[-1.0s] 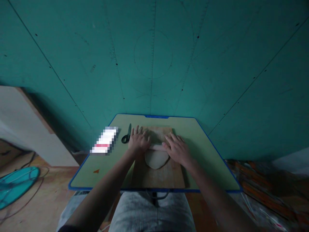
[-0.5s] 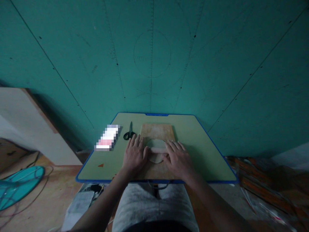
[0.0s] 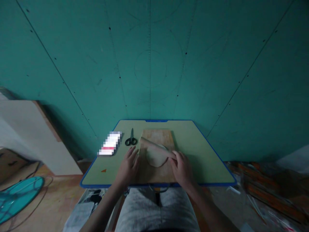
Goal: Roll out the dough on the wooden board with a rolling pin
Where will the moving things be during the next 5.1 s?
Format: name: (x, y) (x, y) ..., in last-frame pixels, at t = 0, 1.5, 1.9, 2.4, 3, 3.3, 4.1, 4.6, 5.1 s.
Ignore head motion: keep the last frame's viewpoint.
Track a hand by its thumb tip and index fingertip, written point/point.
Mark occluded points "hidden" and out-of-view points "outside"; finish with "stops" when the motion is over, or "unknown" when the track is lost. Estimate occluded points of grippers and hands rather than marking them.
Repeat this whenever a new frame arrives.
wooden rolling pin: (158, 148) (160, 145) (157, 149) (160, 146) (160, 146) (158, 152) (156, 164) (155, 159) (152, 155)
flat round dough: (157, 156) (160, 159) (161, 162) stops
left hand: (139, 156)/(139, 148) (154, 156)/(155, 150) (155, 157)/(157, 154) (153, 155)/(156, 150) (156, 160)/(157, 155) (138, 149)/(140, 153) (147, 163)/(149, 166) (145, 159)/(146, 160) (140, 145)/(141, 148)
right hand: (171, 157)/(170, 153) (173, 156)/(171, 152) (171, 156)/(170, 152) (172, 155)/(171, 151) (172, 156)/(171, 152) (173, 158)/(171, 153) (157, 158)/(156, 153) (154, 151)/(152, 149) (149, 139)/(148, 139)

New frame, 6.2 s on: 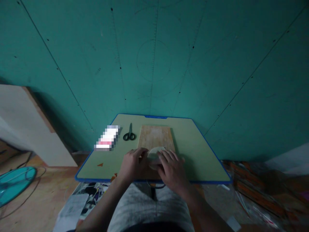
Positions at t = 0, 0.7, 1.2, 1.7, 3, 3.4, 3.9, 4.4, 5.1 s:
wooden rolling pin: (154, 166) (157, 160) stops
left hand: (145, 153)/(148, 155) (151, 159)/(147, 162) (150, 159)/(147, 162) (150, 158)/(147, 162) (149, 157)/(147, 162) (149, 158)/(149, 160) stops
right hand: (158, 165)/(155, 154) (156, 154)/(154, 154) (155, 154)/(154, 152) (154, 155)/(153, 152) (154, 158)/(155, 153) stops

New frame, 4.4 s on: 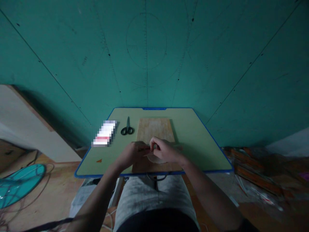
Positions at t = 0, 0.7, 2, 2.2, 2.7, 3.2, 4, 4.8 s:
wooden rolling pin: (157, 151) (157, 152) (158, 151) (157, 151) (157, 149) (158, 148) (155, 145) (153, 138)
left hand: (149, 152)/(150, 154) (149, 151)/(149, 154) (144, 147)/(147, 149) (148, 149)/(149, 151) (149, 147)/(149, 148) (150, 145)/(149, 146) (150, 139)/(147, 139) (146, 133)/(142, 137)
right hand: (155, 152)/(152, 150) (155, 151)/(151, 149) (172, 143)/(176, 140) (180, 141)/(183, 140) (184, 137)/(186, 140) (180, 142)/(184, 138) (168, 135)/(166, 135) (165, 128)/(164, 132)

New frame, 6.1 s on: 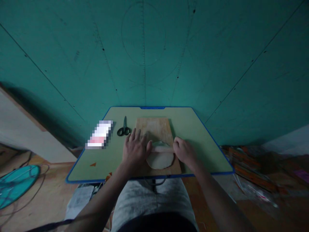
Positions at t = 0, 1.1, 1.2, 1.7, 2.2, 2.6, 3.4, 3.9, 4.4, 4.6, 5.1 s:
wooden rolling pin: (155, 149) (159, 157) (159, 157) (150, 153) (154, 153) (156, 149) (157, 142) (157, 147) (156, 153) (156, 151) (156, 147)
left hand: (150, 142)/(147, 135) (146, 159)/(145, 152) (145, 159)/(145, 153) (131, 158)/(132, 152) (144, 155)/(143, 147) (149, 143)/(146, 138) (148, 133)/(143, 133) (148, 143)/(145, 142) (148, 150)/(143, 151) (148, 148)/(143, 150) (148, 140)/(144, 141)
right hand: (175, 143)/(173, 146) (171, 161)/(176, 146) (171, 165)/(178, 146) (166, 158)/(165, 146) (169, 148)/(166, 144) (167, 140)/(165, 138) (165, 132)/(165, 128) (167, 142)/(165, 138) (167, 149)/(165, 147) (167, 147)/(165, 145) (166, 140)/(166, 137)

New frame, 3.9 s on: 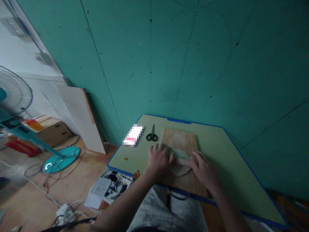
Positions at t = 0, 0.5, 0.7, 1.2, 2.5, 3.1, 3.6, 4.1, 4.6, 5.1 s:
wooden rolling pin: (180, 160) (179, 166) (180, 164) (180, 160) (179, 155) (178, 162) (177, 163) (178, 157) (179, 152) (178, 151)
left hand: (174, 154)/(170, 152) (172, 161)/(167, 160) (173, 159)/(167, 159) (173, 150)/(169, 151) (173, 146)/(170, 141) (172, 163)/(168, 153) (173, 168)/(169, 151) (176, 161)/(174, 144) (180, 147)/(174, 140) (174, 142)/(171, 137)
right hand: (192, 158)/(189, 154) (192, 166)/(189, 163) (192, 164)/(189, 161) (192, 157)/(191, 153) (190, 149)/(189, 144) (191, 165)/(186, 159) (188, 174)/(188, 161) (188, 157)/(189, 150) (190, 146)/(190, 142) (191, 147)/(190, 142)

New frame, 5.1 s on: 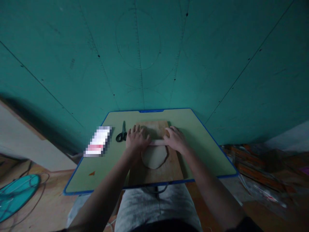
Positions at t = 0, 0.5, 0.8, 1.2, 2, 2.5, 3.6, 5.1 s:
wooden rolling pin: (154, 142) (155, 150) (153, 155) (159, 160) (166, 155) (162, 153) (164, 158) (169, 156)
left hand: (148, 134)/(145, 130) (147, 148)/(143, 143) (147, 164)/(142, 152) (150, 154)/(148, 144) (171, 135)/(168, 134) (163, 149)/(162, 144) (160, 189)/(174, 179) (193, 198)/(190, 192)
right hand: (165, 135)/(165, 130) (166, 148)/(164, 139) (166, 157)/(166, 145) (170, 177)/(168, 157) (179, 167)/(176, 154) (179, 164)/(176, 152) (165, 138)/(161, 130) (159, 138)/(154, 130)

